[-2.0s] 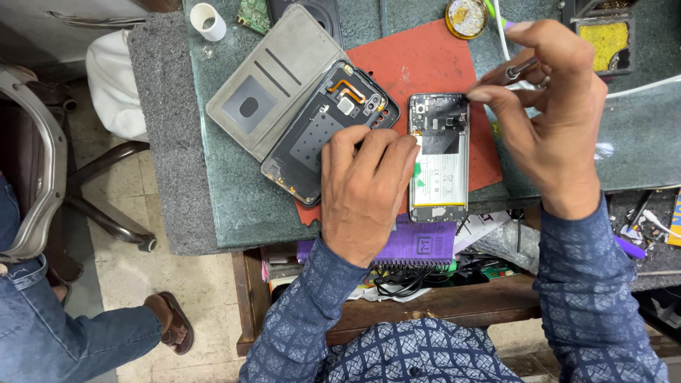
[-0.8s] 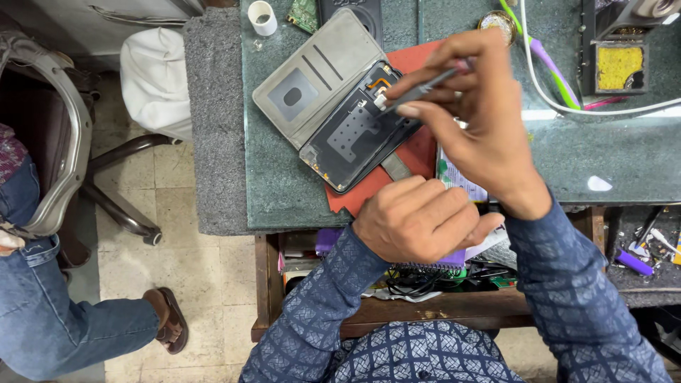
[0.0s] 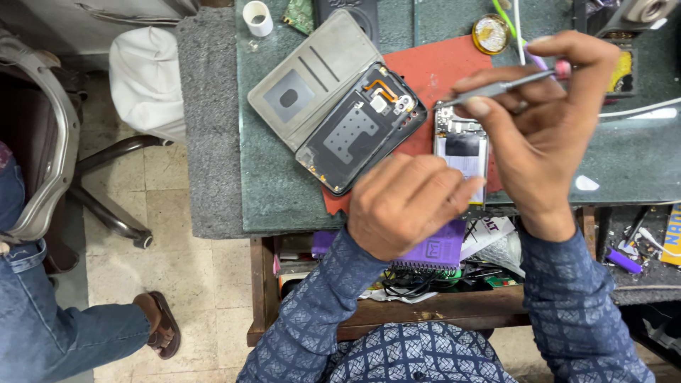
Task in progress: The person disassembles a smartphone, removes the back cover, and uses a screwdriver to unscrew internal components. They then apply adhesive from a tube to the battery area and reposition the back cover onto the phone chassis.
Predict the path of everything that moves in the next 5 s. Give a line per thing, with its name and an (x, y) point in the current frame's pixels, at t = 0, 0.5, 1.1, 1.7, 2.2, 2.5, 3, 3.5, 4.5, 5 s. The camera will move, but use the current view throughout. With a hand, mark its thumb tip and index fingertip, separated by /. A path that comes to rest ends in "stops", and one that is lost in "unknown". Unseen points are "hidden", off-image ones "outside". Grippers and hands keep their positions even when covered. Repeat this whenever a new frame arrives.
grey precision screwdriver with red cap: (502, 86) (541, 121) (538, 125) (537, 125) (537, 128) (551, 124) (555, 75) (536, 76) (543, 85) (534, 118)
left hand: (475, 181)/(453, 178) (458, 150)/(458, 127) unknown
right hand: (476, 101)/(537, 63) (519, 123)/(580, 96) (516, 129)/(578, 101) (515, 128)/(577, 99) (513, 131)/(574, 103) (525, 126)/(593, 99) (532, 81)/(599, 40) (515, 79)/(572, 40) (523, 90)/(591, 47) (514, 124)/(588, 80)

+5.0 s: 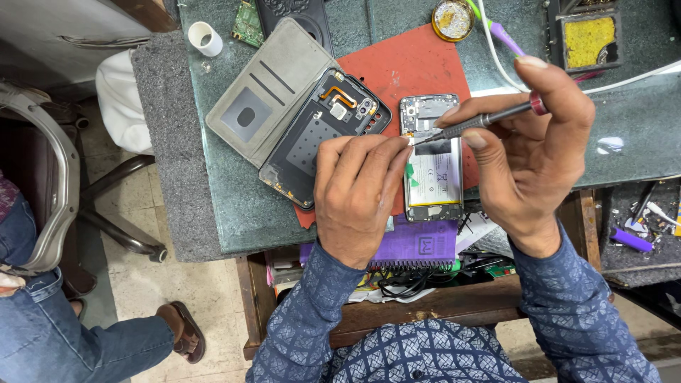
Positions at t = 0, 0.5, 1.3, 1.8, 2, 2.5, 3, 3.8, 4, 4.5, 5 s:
grey precision screwdriver with red cap: (482, 120) (479, 123) (479, 125) (476, 130) (462, 143) (460, 141) (476, 136) (479, 137) (482, 136) (488, 132) (496, 127)
right hand: (465, 127)/(530, 77) (462, 129)/(524, 81) (462, 131)/(524, 84) (455, 135)/(512, 93) (438, 146)/(491, 107) (440, 146)/(485, 113) (457, 140)/(512, 102) (458, 140)/(518, 103) (460, 139)/(521, 103) (465, 137)/(526, 104) (472, 130)/(535, 101)

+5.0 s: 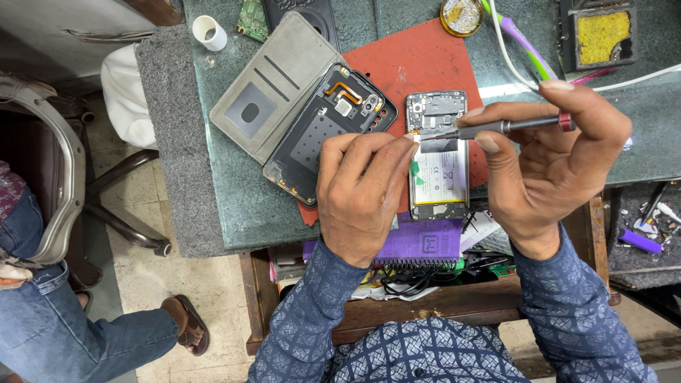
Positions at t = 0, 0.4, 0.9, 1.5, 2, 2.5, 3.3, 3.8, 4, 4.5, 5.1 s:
grey precision screwdriver with red cap: (504, 127) (504, 127) (501, 131) (491, 138) (499, 133) (502, 132) (483, 84) (477, 82) (473, 75) (459, 83) (458, 77)
right hand: (479, 129)/(545, 101) (478, 129)/(545, 100) (475, 134)/(542, 104) (471, 142)/(534, 110) (477, 138)/(539, 106) (479, 135)/(543, 106) (470, 81)/(509, 50) (460, 81)/(498, 44) (484, 74)/(485, 40) (470, 65)/(475, 38) (462, 81)/(451, 42)

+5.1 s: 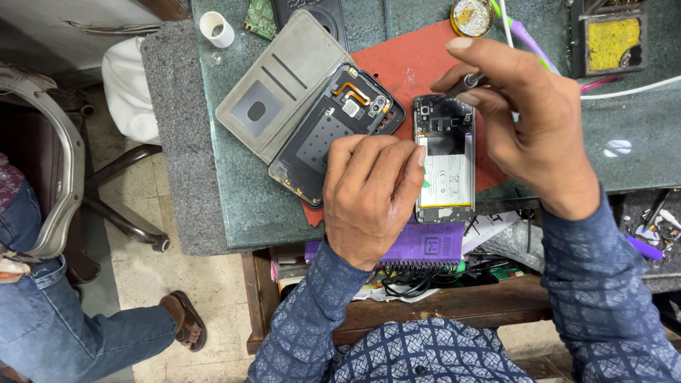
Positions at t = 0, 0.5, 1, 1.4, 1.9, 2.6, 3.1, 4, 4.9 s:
grey precision screwdriver with red cap: (469, 81) (476, 71) (468, 73) (467, 74) (467, 75) (524, 140) (524, 142) (553, 101) (515, 84)
left hand: (419, 153)/(412, 149) (423, 153)/(414, 148) (423, 150)/(415, 146) (422, 150)/(413, 147) (420, 151)/(414, 148) (438, 173)/(439, 157) (435, 170)/(438, 156) (475, 209)/(464, 194) (464, 200)/(460, 184)
right hand: (473, 85)/(464, 46) (451, 87)/(474, 28) (477, 89)/(459, 41) (478, 87)/(462, 44) (454, 90)/(454, 41) (488, 147)/(571, 104) (488, 150)/(570, 105) (524, 108)/(616, 67) (501, 91)/(551, 48)

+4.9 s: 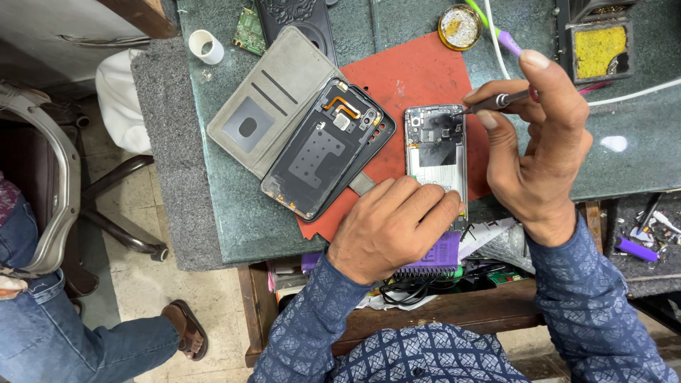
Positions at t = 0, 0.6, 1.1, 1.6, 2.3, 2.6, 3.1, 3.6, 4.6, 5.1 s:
grey precision screwdriver with red cap: (501, 100) (496, 96) (493, 96) (482, 90) (472, 106) (474, 104) (481, 102) (477, 101) outside outside
left hand: (456, 212)/(451, 197) (451, 213)/(449, 197) (452, 212)/(450, 197) (446, 211)/(450, 194) (403, 168)/(406, 147) (407, 170)/(409, 151) (411, 173)/(415, 151) (412, 177)/(419, 155) (411, 190)/(414, 166) (411, 188)/(417, 170)
right hand: (488, 105)/(533, 67) (481, 101)/(525, 65) (482, 99)/(518, 61) (492, 87)/(496, 71) (483, 98)/(490, 75) (475, 95)/(488, 76) (467, 92)/(471, 74) (484, 93)/(481, 72) outside outside

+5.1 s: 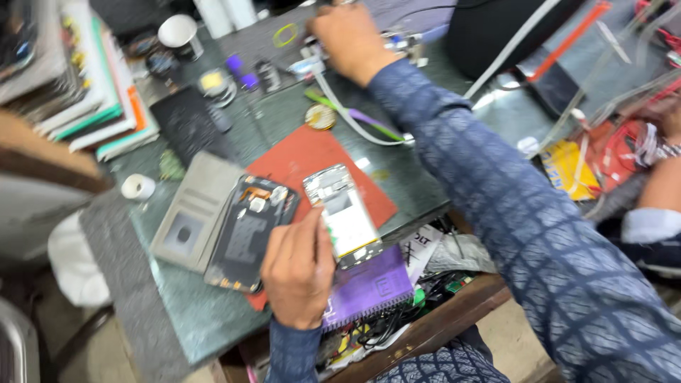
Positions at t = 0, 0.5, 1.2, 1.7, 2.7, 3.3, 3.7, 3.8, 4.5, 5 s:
white adhesive tube: hidden outside (384, 221) (360, 248) (360, 241) (349, 231) (365, 226) (363, 224) (349, 221) (368, 228)
left hand: (321, 224)/(318, 209) (316, 219)/(310, 206) (368, 234)/(351, 206) (352, 241)/(358, 220) (349, 240)/(352, 226) (350, 239)/(346, 232) (357, 243)/(353, 232) (364, 242)/(354, 228) (350, 235)/(345, 225) (363, 239)/(367, 238)
right hand: (323, 40)/(309, 28) (380, 34)/(375, 4) (366, 213)/(362, 186) (375, 221)/(373, 208) (374, 222)/(370, 217) (370, 236)/(365, 226) (381, 216)/(379, 214) (381, 215)/(379, 214) (361, 237)/(355, 210) (372, 243)/(348, 221)

